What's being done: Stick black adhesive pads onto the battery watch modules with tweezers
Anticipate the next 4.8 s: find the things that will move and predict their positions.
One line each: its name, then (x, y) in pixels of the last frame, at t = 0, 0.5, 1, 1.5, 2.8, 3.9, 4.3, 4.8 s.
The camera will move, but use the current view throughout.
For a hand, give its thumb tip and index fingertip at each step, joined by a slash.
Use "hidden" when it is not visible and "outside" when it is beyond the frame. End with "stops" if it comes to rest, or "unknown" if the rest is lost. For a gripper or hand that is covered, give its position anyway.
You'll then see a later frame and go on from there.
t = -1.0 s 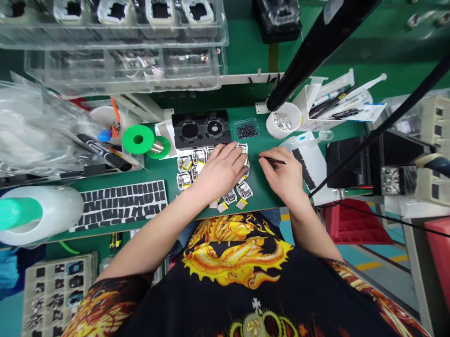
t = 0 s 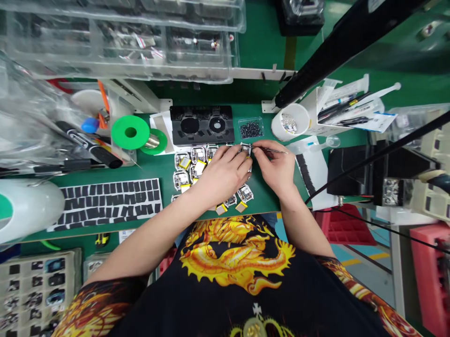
metal tweezers: (266, 150) (266, 148) (268, 148) (303, 205) (336, 220) (332, 207) (328, 211) (339, 209)
left hand: (248, 173)/(251, 161) (248, 173)/(253, 160) (248, 172)/(253, 160) (248, 174)/(253, 164) (295, 193)/(306, 192) (296, 195)/(305, 188) (302, 190)/(305, 186) (290, 198)/(296, 192)
right hand: (256, 148)/(251, 146) (254, 145)/(249, 147) (257, 146)/(252, 147) (282, 197)/(276, 198) (319, 214)/(314, 216) (325, 204)/(320, 203) (320, 206)/(313, 204) (331, 205)/(327, 202)

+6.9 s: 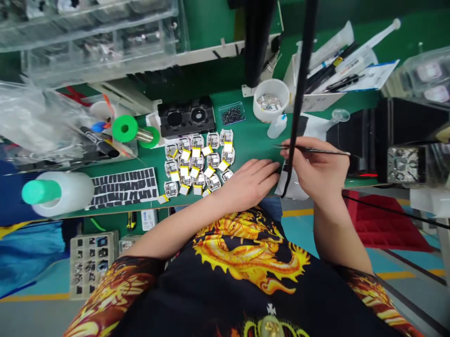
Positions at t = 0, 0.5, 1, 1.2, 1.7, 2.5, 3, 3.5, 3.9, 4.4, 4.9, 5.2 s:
metal tweezers: (313, 150) (231, 126) (228, 127) (227, 128) (228, 125) (226, 124) (228, 126) (229, 122) (228, 119) (230, 117) (231, 116) (225, 116)
left hand: (268, 184)/(276, 177) (216, 153)/(215, 143) (218, 153)/(217, 143) (218, 153)/(217, 142) stops
right hand: (288, 147)/(285, 143) (219, 131)/(214, 131) (217, 131)/(212, 132) (217, 131)/(212, 133) (217, 129)/(213, 132) (213, 128)/(210, 130) (218, 130)/(214, 133) (217, 128)/(215, 131) (209, 123)/(217, 128) (208, 123)/(219, 126) (209, 121)/(219, 125) (202, 123)/(212, 125)

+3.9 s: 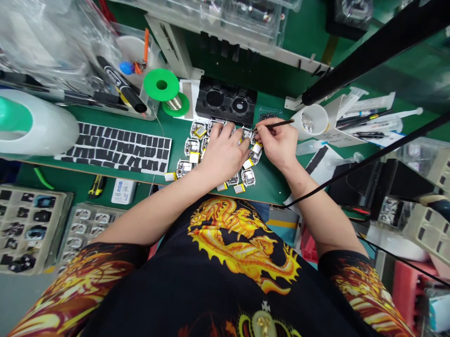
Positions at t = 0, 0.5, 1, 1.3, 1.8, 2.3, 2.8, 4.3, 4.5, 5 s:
metal tweezers: (274, 124) (275, 124) (277, 123) (278, 122) (271, 129) (275, 120) (275, 118) (326, 204) stops
left hand: (249, 150)/(250, 141) (250, 150)/(250, 141) (249, 150)/(251, 141) (249, 150)/(251, 139) (248, 151)/(252, 141) (249, 150)/(250, 143) (249, 150)/(251, 143) (280, 204)/(290, 203) stops
right hand: (256, 121)/(256, 127) (256, 121)/(257, 126) (257, 119)/(258, 125) (258, 120)/(256, 124) (256, 128)/(253, 129) (256, 117)/(258, 123) (257, 114)/(255, 121) (314, 198)/(310, 196) stops

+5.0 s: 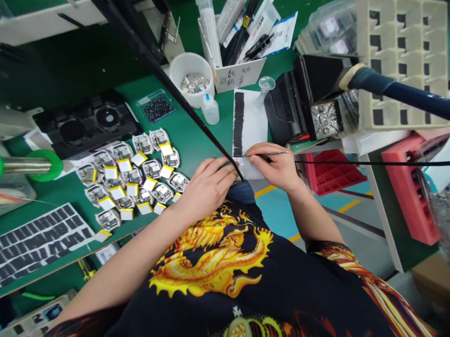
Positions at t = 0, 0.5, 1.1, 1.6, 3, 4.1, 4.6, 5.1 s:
metal tweezers: (266, 154) (265, 155) (269, 151) (208, 198) (127, 135) (108, 168) (275, 162) (263, 158)
left hand: (231, 182)/(240, 175) (231, 181)/(240, 174) (235, 177)/(239, 168) (187, 177)/(191, 166) (129, 166)/(133, 155) (128, 164)/(138, 158) (169, 179)/(171, 166) (230, 188)/(238, 180)
right hand: (251, 157)/(246, 157) (250, 156)/(246, 156) (254, 151)/(251, 152) (176, 196)/(158, 192) (115, 140)/(110, 144) (80, 172)/(81, 173) (258, 158)/(256, 157) (250, 160)/(247, 160)

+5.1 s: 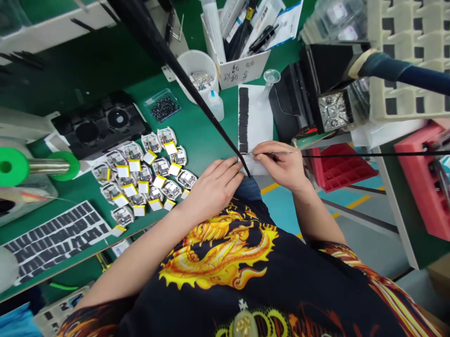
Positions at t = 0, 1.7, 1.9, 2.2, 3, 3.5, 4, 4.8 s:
metal tweezers: (269, 154) hidden (194, 189) (123, 141) (117, 139) (113, 144) (110, 132) (269, 199)
left hand: (236, 184)/(244, 176) (234, 174)/(242, 166) (193, 177)/(197, 168) (118, 173)/(116, 158) (128, 172)/(131, 156) (127, 172)/(127, 154) (127, 171)/(134, 157) (127, 174)/(131, 162)

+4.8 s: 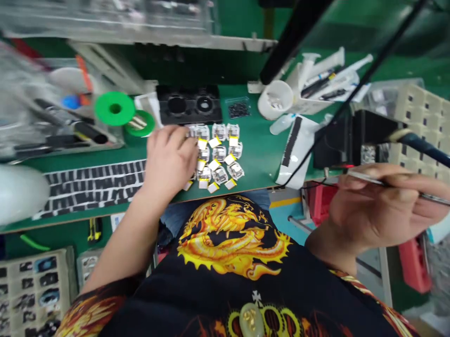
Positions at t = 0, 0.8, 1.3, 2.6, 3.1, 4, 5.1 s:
metal tweezers: (397, 188) (312, 175) (313, 176) (336, 201) (204, 123) (186, 127) (186, 125)
left hand: (197, 151)/(203, 142) (275, 190)/(282, 185) (276, 189)/(279, 184) (255, 182)/(266, 174) (182, 155)/(186, 145) (181, 154)/(180, 144) (182, 154)/(180, 144)
right hand: (403, 184)/(395, 176) (301, 172)/(297, 173) (299, 172)/(296, 171) (305, 201)/(306, 193) (191, 127)/(185, 129) (173, 130)/(169, 133) (174, 129)/(171, 133)

